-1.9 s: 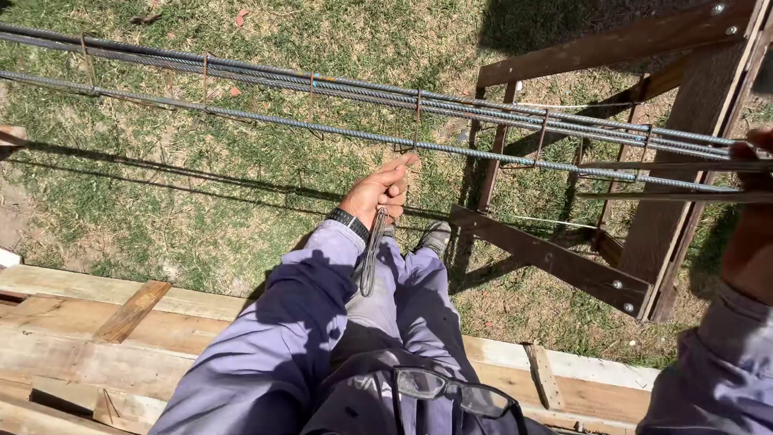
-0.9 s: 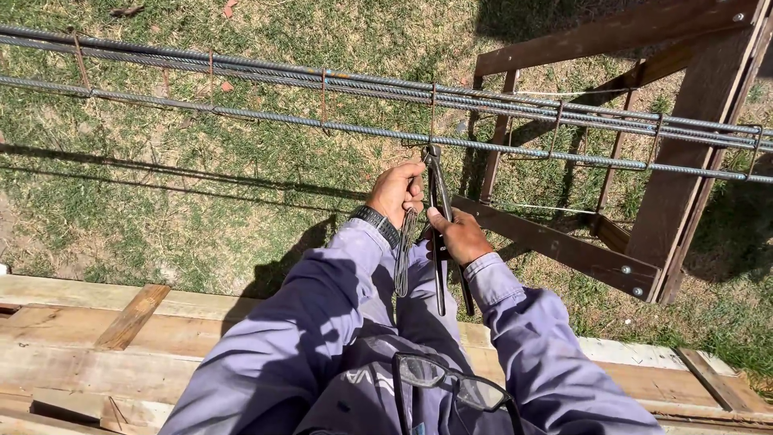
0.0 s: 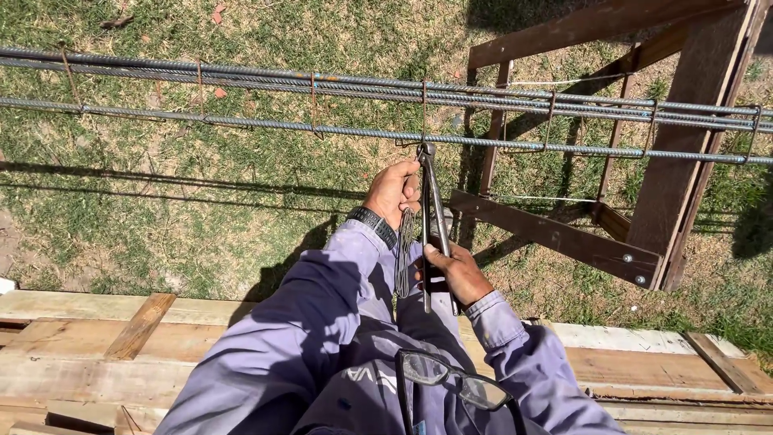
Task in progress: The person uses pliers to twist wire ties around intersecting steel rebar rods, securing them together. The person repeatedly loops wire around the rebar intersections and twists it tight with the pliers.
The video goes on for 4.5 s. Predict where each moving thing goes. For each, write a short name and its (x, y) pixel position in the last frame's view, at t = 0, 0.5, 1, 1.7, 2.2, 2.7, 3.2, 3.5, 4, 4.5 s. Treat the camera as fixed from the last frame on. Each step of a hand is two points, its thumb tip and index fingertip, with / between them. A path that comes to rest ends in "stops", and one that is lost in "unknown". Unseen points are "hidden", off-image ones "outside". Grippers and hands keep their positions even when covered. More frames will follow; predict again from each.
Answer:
long steel pliers: (434, 217) (429, 208) (425, 221) (421, 217) (426, 205) (417, 216) (429, 220) (469, 243) (679, 202) outside
bundle of tie wire: (403, 248) (416, 250) (430, 253) (430, 257) (431, 260) (422, 254) (436, 267) (473, 283) (489, 313) (533, 285)
left hand: (418, 165)/(426, 160) (444, 179)/(420, 172) (448, 176)/(440, 182) (453, 203)/(437, 212) (460, 217)/(429, 208) (442, 205)/(436, 212) (460, 211)/(451, 218) (496, 250)/(485, 250) (527, 293)/(520, 282) (557, 270)/(553, 262)
right hand: (420, 243)/(420, 257) (416, 245)/(432, 243) (414, 277)/(407, 272) (411, 286)/(409, 286) (405, 283)/(405, 289) (398, 291)/(402, 280) (416, 291)/(432, 276) (447, 297)/(465, 287) (654, 352)/(640, 353) outside

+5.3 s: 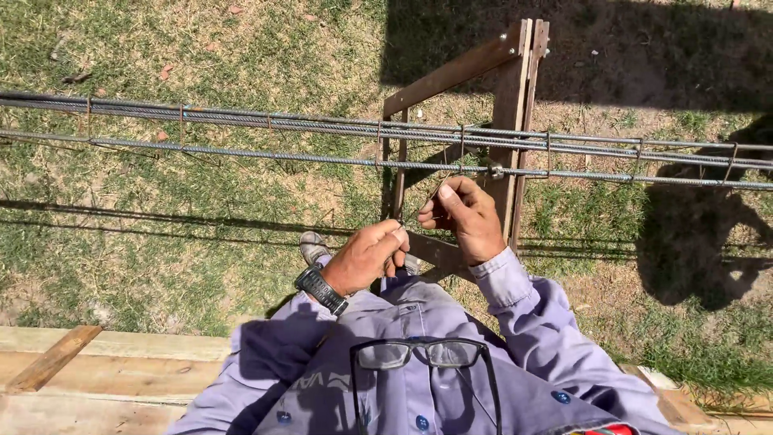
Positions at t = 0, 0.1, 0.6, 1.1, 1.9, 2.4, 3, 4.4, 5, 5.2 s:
bundle of tie wire: (396, 245) (407, 235) (423, 230) (414, 236) (399, 221) (447, 278) (408, 266) (324, 203) (361, 178) (363, 174)
left hand: (401, 232)/(408, 248) (412, 231)/(420, 245) (425, 212)/(390, 231) (402, 243)/(423, 221) (388, 238)/(394, 238) (441, 280)/(436, 294) (410, 261)/(414, 267) (337, 207)/(344, 198) (361, 173)/(370, 161) (362, 169)/(371, 164)
right hand: (440, 188)/(434, 190) (451, 185)/(445, 185) (466, 183)/(474, 186) (509, 191)/(511, 189) (558, 249)/(558, 255) (658, 296)/(654, 298) (594, 237)/(589, 237) (361, 139)/(364, 147) (364, 140)/(370, 142) (363, 140)/(370, 143)

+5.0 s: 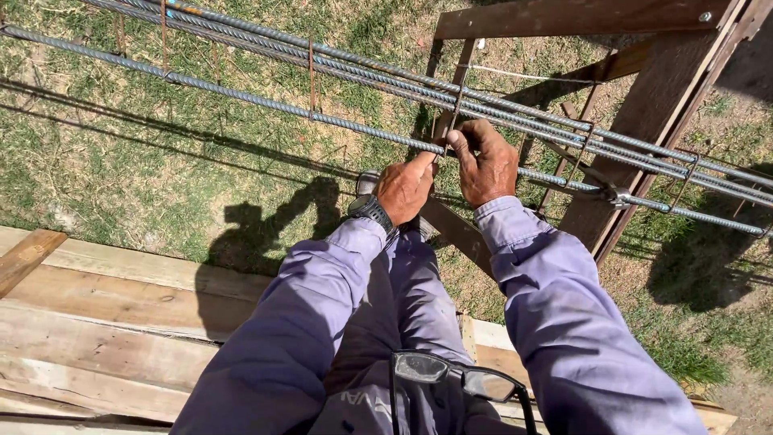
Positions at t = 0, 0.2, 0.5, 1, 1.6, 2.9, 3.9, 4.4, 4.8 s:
bundle of tie wire: (425, 169) (430, 167) (406, 172) (370, 179) (362, 182) (360, 181) (360, 187) (394, 287) hidden
left hand: (427, 164)/(441, 147) (432, 162)/(442, 153) (435, 156)/(439, 154) (423, 166)/(427, 158) (430, 163)/(430, 156) (427, 166)/(425, 164) (432, 167)/(424, 174) (424, 179)/(421, 157) (437, 178)/(430, 165)
right hand: (453, 132)/(460, 135) (451, 132)/(458, 136) (453, 130)/(456, 133) (456, 145)/(451, 151) (445, 166)/(454, 147) (449, 146)/(461, 145) (443, 163)/(443, 158) (434, 157)/(447, 156) (442, 158)/(444, 144)

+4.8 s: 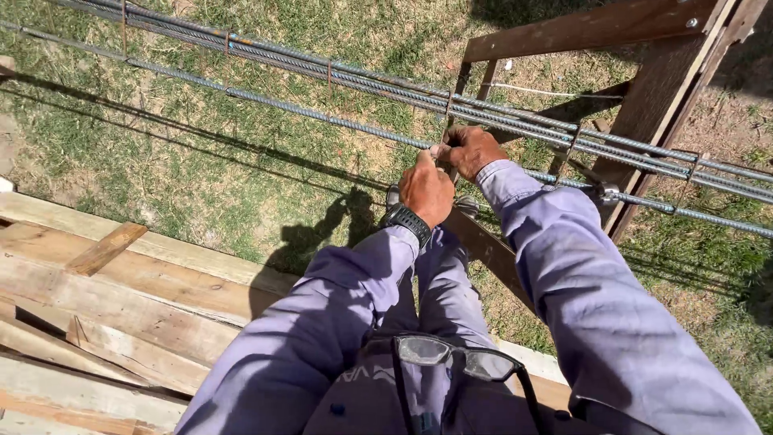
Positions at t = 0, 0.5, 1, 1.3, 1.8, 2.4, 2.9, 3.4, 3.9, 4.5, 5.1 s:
long steel pliers: (588, 179) (588, 179) (588, 179) (588, 179) (591, 183) (678, 203) (430, 247) (437, 245) (428, 232) (422, 235) (437, 221)
bundle of tie wire: hidden hidden hidden (413, 257) (392, 262) (379, 247) (387, 259) (392, 263) (425, 279) (417, 281) (417, 275)
left hand: (433, 168)/(430, 158) (436, 161)/(432, 166) (423, 156)/(423, 162) (432, 159)/(435, 158) (428, 163)/(433, 157) (425, 165)/(431, 155) (430, 166)/(431, 165) (431, 169)/(430, 165) (436, 177)/(437, 173) (457, 184)/(443, 201) (443, 127)/(438, 146)
right hand: (439, 151)/(442, 140) (443, 142)/(438, 137) (441, 136)/(437, 135) (444, 143)/(436, 143) (585, 208)/(602, 174) (570, 229)/(571, 236) (414, 263)/(423, 249) (425, 245)/(431, 236) (396, 255)/(407, 259) (398, 287)/(395, 277) (413, 259)/(432, 261)

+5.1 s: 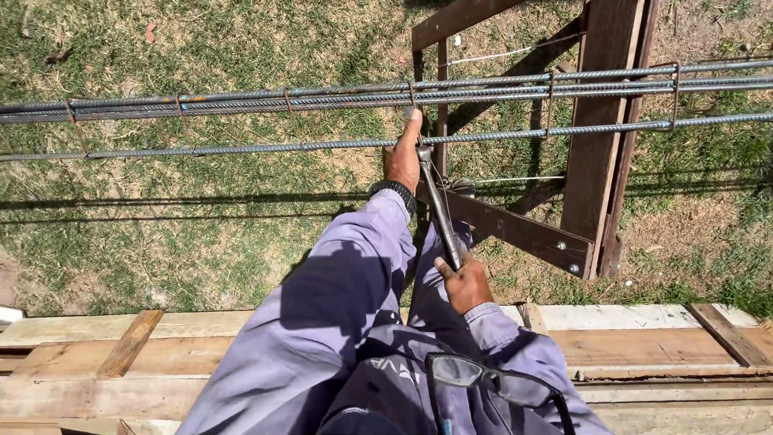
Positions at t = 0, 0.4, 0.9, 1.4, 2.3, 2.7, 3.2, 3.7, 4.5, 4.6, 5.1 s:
long steel pliers: (440, 211) (439, 206) (427, 226) (425, 211) (441, 225) (583, 210) outside (743, 118) (714, 111) stops
bundle of tie wire: (440, 271) (439, 268) (438, 263) (435, 258) (463, 264) (434, 326) (485, 234) (535, 228) (580, 282) (566, 246) (475, 204)
left hand: (417, 116)/(417, 137) (421, 121)/(412, 135) (461, 202)/(441, 220) (472, 215)/(437, 214) (483, 233)/(469, 235) (513, 296)/(503, 303) (490, 234)/(463, 245) (544, 221)/(522, 254) (606, 219)/(588, 266) (578, 222)/(566, 261) (479, 209)/(483, 198)
right hand: (429, 256)/(448, 251) (432, 251)/(447, 247) (417, 293)/(431, 278) (415, 286)/(421, 290) (455, 287)/(479, 273) (574, 298)/(567, 322) outside (734, 117)/(760, 105) (643, 161)/(640, 164) (629, 165)/(622, 166) (536, 110)/(546, 123)

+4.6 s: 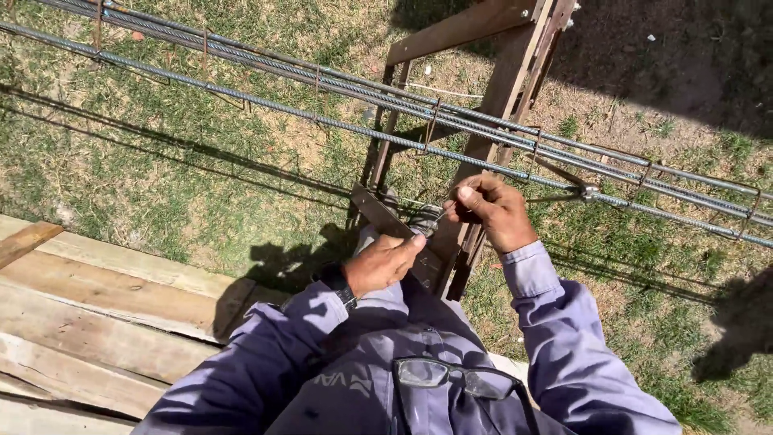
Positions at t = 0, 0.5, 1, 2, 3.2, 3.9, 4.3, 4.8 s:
bundle of tie wire: (405, 251) (365, 203) (388, 178) (375, 179) (353, 176) (346, 175) (355, 184) (362, 179)
left hand: (418, 233)/(403, 266) (365, 208)/(374, 200) (389, 178)/(396, 156) (415, 158)/(420, 144) (416, 158)/(417, 155) (423, 155)/(416, 154) (419, 161)/(413, 165) (414, 170)/(415, 162)
right hand: (453, 188)/(453, 190) (428, 133)/(435, 148) (422, 131)/(429, 147) (420, 130)/(425, 138) (422, 164)/(424, 173) (433, 168)/(434, 163) (438, 138)/(432, 158) (442, 148)/(443, 154)

